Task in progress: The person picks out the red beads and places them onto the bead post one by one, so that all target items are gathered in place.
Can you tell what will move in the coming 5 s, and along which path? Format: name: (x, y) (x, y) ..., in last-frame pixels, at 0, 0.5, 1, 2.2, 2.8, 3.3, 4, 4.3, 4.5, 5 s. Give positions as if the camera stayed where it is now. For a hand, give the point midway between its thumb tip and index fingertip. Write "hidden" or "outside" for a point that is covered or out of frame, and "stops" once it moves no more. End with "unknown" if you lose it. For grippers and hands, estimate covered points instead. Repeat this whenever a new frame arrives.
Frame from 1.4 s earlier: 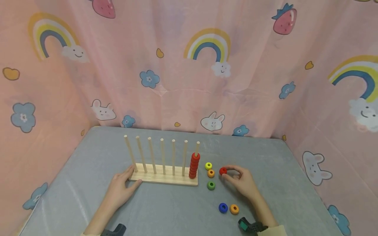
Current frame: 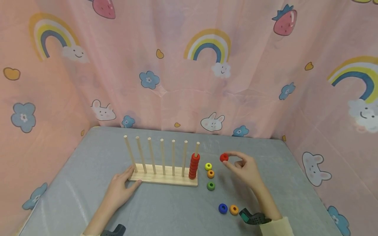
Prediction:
red wooden bead: (224, 157) (223, 155) (221, 153) (207, 149) (205, 148) (205, 146) (204, 141) (201, 141) (200, 140) (198, 142)
right hand: (228, 158) (227, 156) (225, 154) (212, 149) (210, 149) (210, 147) (209, 142) (207, 141) (205, 141) (203, 142)

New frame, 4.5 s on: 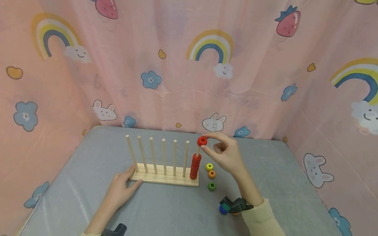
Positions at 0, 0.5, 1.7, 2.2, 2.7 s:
red wooden bead: (202, 141) (200, 142) (199, 145) (199, 145) (197, 152)

